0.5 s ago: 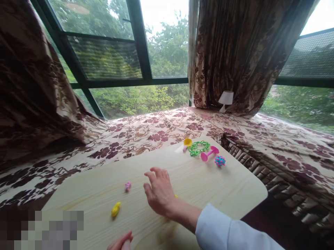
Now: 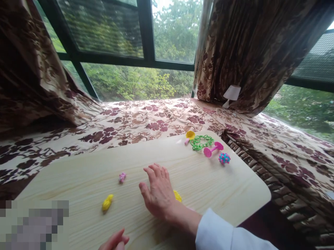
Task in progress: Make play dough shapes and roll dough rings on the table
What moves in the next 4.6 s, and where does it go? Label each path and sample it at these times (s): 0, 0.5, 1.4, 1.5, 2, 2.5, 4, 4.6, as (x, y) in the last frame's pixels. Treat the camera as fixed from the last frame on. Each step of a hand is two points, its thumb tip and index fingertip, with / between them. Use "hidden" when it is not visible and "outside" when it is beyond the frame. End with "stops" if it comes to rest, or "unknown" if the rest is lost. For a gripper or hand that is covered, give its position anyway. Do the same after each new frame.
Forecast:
flat yellow dough disc with long pink handle: (177, 197) (170, 210) (169, 209) (172, 214) (175, 200) (173, 196) (171, 217) (170, 215)
right hand: (142, 185)/(145, 169) (159, 169)/(156, 159) (155, 180)/(146, 171) (154, 175)/(147, 167) (147, 184)/(141, 175) (140, 189)/(136, 180) (154, 175)/(144, 168) (155, 184)/(143, 175)

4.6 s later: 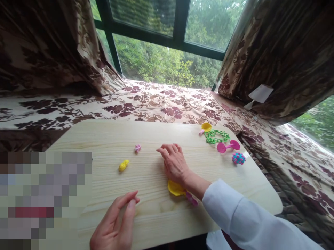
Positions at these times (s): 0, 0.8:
left hand: (137, 202)/(135, 193) (176, 177)/(177, 177)
right hand: (167, 160)/(158, 150) (194, 207)/(198, 204)

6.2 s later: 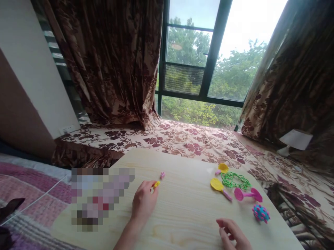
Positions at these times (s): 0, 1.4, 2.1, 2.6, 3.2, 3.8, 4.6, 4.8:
small yellow dough lump: (156, 185) (198, 184) (197, 183) (198, 184) (197, 187) (200, 187) stops
left hand: (160, 186)/(160, 183) (199, 184)/(200, 190) (197, 183)/(199, 182) (198, 183)/(201, 184) (197, 184)/(201, 189) (200, 186)/(202, 186) (197, 183)/(201, 188) (199, 185)/(201, 191)
right hand: (220, 225)/(216, 221) (200, 185)/(198, 188) (200, 186)/(199, 186) (200, 188)/(198, 188) (198, 191)/(198, 184) (201, 192)/(201, 190) (202, 190)/(200, 183) (202, 190)/(200, 189)

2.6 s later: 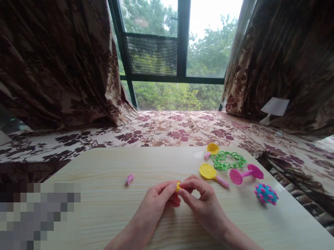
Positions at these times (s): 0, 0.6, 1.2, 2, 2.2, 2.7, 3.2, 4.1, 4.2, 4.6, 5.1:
small yellow dough lump: (178, 186) (177, 192) (183, 190) (182, 188) (183, 189) (179, 188) (178, 187) (180, 186) (181, 186) (181, 188) (184, 190)
left hand: (177, 184)/(185, 183) (177, 187)/(185, 192) (181, 189)/(186, 187) (177, 186)/(184, 190) (179, 187)/(185, 196) (183, 189)/(190, 191) (182, 187)/(186, 184) (184, 193)/(187, 181) (182, 191)/(188, 191) (179, 190)/(186, 193) (183, 188)/(187, 190)
right hand: (181, 192)/(180, 193) (180, 197)/(178, 187) (185, 196)/(184, 194) (185, 195)/(181, 183) (186, 195)/(182, 193) (183, 199)/(176, 188) (183, 199)/(177, 185) (187, 188)/(183, 187) (186, 187)/(183, 188) (186, 197)/(180, 184) (185, 197)/(184, 197)

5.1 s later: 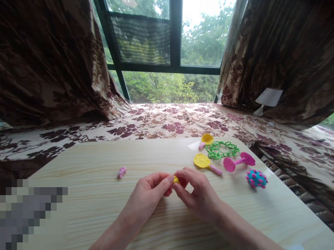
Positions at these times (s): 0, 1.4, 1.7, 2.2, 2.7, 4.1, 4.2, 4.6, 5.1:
small yellow dough lump: (175, 180) (169, 183) (171, 181) (172, 175) (169, 180) (170, 184) (175, 178) (167, 178) (169, 176)
left hand: (174, 178)/(179, 180) (169, 174)/(180, 176) (170, 177)/(178, 177) (170, 177)/(176, 172) (171, 178)/(178, 180) (171, 177)/(182, 181) (172, 178)/(182, 186) (172, 180)/(179, 181) (173, 179)/(180, 175)
right hand: (177, 186)/(175, 187) (173, 191)/(170, 176) (176, 183)/(173, 181) (179, 179)/(175, 177) (177, 183)/(172, 180) (174, 189)/(173, 181) (176, 184)/(177, 178) (178, 188)/(169, 178) (176, 188)/(169, 176)

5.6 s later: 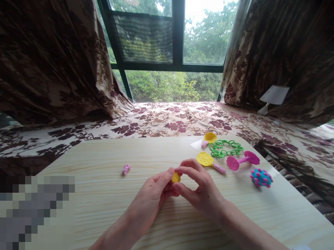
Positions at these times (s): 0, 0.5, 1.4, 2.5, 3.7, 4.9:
left hand: (174, 173)/(184, 175) (177, 176)/(184, 174) (173, 175)/(182, 182) (175, 174)/(185, 180) (174, 175)/(180, 185) (176, 176)/(187, 177)
right hand: (179, 185)/(175, 172) (180, 185)/(177, 178) (183, 180)/(177, 173) (180, 182)/(181, 180) (180, 181)/(177, 175) (178, 182)/(177, 180)

